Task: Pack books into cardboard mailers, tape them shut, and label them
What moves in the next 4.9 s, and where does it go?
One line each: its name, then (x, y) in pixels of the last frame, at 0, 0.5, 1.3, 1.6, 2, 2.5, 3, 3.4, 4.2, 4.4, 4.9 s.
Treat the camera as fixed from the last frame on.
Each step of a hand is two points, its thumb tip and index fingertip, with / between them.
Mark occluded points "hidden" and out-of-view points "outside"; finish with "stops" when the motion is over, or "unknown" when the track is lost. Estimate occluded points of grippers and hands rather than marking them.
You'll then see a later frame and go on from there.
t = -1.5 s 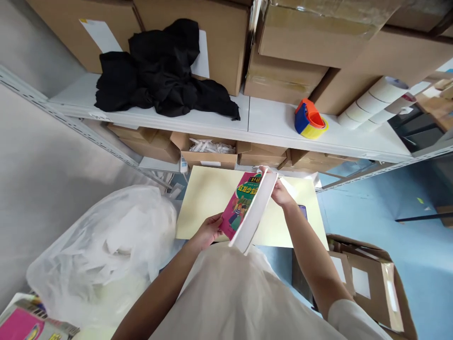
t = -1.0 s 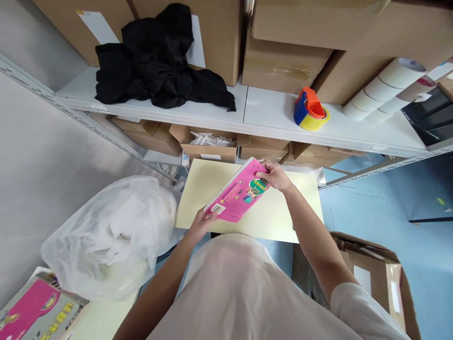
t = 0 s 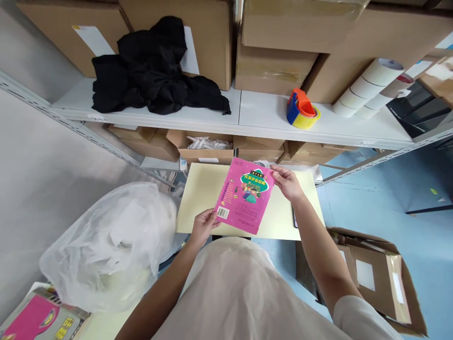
pink children's book: (245, 195) (244, 197) (244, 195) (243, 192) (240, 188) (242, 194) (233, 199) (217, 194) (202, 181) stops
left hand: (218, 213)/(220, 210) (217, 214)/(217, 209) (211, 206)/(222, 203) (218, 207)/(218, 205) (215, 209)/(215, 205) (217, 205)/(216, 194) (213, 208)/(215, 202) (199, 200)/(203, 195) (187, 190)/(190, 184) (188, 191)/(190, 184) (193, 188)/(192, 180)
right hand: (272, 173)/(270, 168) (272, 173)/(272, 169) (258, 162)/(260, 162) (247, 163)/(247, 159) (265, 173)/(265, 169) (260, 198)/(257, 190) (251, 208)/(249, 197) (230, 199)/(228, 194) (215, 185)/(212, 185) (215, 186)/(216, 181) (215, 196)/(220, 190)

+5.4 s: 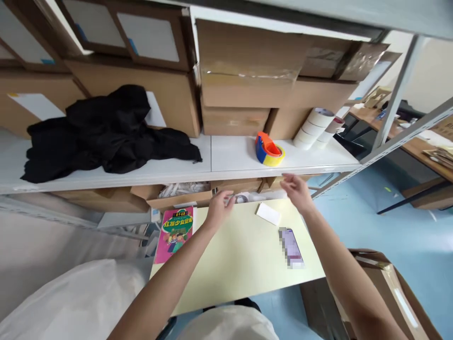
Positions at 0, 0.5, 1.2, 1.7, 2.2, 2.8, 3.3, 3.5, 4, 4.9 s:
orange and blue tape dispenser: (269, 149) (265, 151) (271, 223) (266, 242) stops
left hand: (233, 198)/(233, 194) (269, 150)/(262, 154) (274, 238)/(265, 226) (267, 255)/(264, 249) (267, 254)/(264, 250) (236, 298)/(231, 289) outside outside outside outside
right hand: (279, 182)/(279, 177) (274, 149)/(273, 150) (283, 237)/(284, 223) (275, 253)/(277, 243) (274, 252)/(279, 242) (261, 268)/(257, 251) (204, 297)/(189, 284) (153, 306)/(125, 290) outside unknown

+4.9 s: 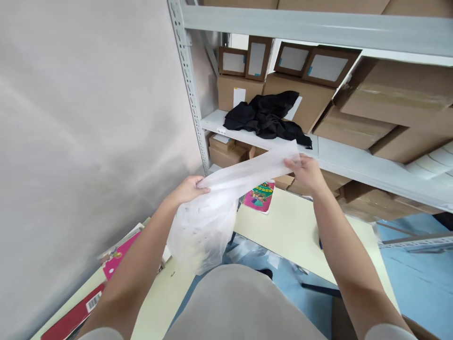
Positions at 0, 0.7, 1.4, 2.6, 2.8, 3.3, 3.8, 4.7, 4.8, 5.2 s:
pink children's book: (259, 194) (259, 194) (259, 194) (259, 193) (261, 191) (268, 187) (296, 234) (299, 239) (301, 238) (308, 230)
white foam wrapping sheet: (249, 172) (287, 211) (276, 230) (270, 227) (270, 227) (270, 227) (270, 227) (270, 227) (270, 227) (303, 231)
left hand: (211, 191)/(208, 190) (256, 190)/(255, 190) (255, 222)/(249, 205) (252, 200)/(249, 200) (251, 196)/(248, 197) (256, 193)/(254, 192) (277, 242)/(278, 240) (282, 256)/(283, 239) (286, 256)/(285, 240) (312, 236)/(308, 234)

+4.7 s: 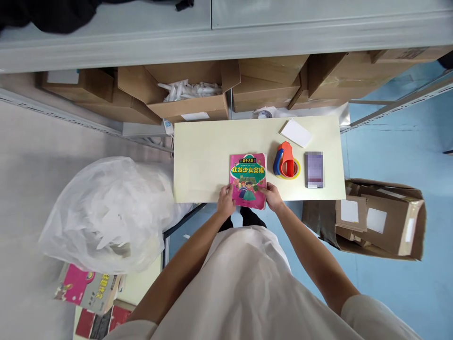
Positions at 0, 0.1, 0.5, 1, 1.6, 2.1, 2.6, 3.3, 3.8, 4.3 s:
pink children's book: (248, 180) (248, 180) (245, 177) (226, 177) (227, 177) (225, 180) (209, 173) (191, 160) (185, 139) (191, 139)
white foam wrapping sheet: (216, 183) (216, 183) (244, 175) (232, 178) (232, 179) (228, 182) (214, 173) (197, 164) (188, 143) (193, 142)
left hand: (234, 203)/(233, 185) (237, 202)/(236, 184) (248, 187)/(248, 179) (214, 183)/(215, 179) (220, 195)/(221, 183) (214, 194)/(219, 183) (215, 180)/(217, 172) (175, 158)/(178, 157) (176, 145)/(177, 144) (177, 148)/(175, 141)
right hand: (258, 187)/(260, 185) (258, 188)/(260, 186) (245, 192)/(247, 186) (219, 191)/(220, 184) (240, 192)/(245, 182) (238, 191)/(241, 186) (213, 185)/(217, 179) (210, 165)/(210, 167) (194, 146)/(199, 141) (203, 148)/(206, 140)

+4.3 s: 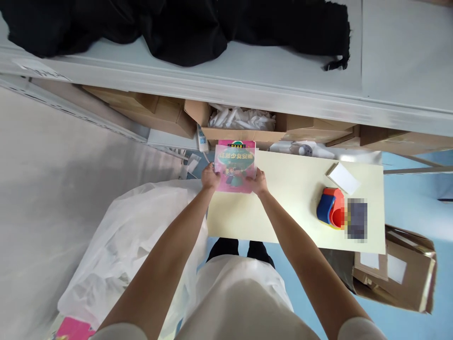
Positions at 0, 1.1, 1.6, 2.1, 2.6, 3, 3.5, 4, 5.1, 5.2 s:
left hand: (218, 173)/(215, 164) (241, 269)/(235, 251) outside outside outside outside outside outside outside outside
right hand: (247, 178)/(249, 169) (277, 238)/(274, 222) (242, 302)/(239, 285) outside outside outside outside outside outside outside

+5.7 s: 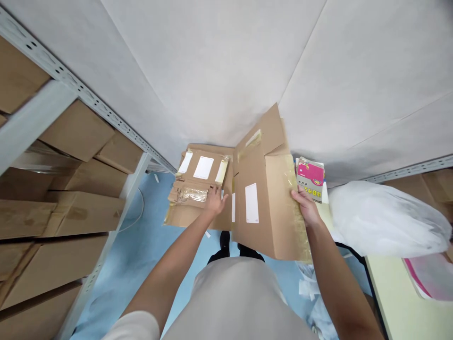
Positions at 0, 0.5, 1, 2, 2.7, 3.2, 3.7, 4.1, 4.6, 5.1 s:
large cardboard mailer box: (265, 189) (249, 183) (333, 249) outside outside outside outside outside outside outside
left hand: (227, 195)/(222, 189) (214, 190)/(213, 187) (302, 233)/(293, 218) outside outside outside outside outside outside unknown
right hand: (292, 191)/(287, 183) (317, 214)/(330, 200) (415, 286)/outside outside outside outside outside outside outside outside

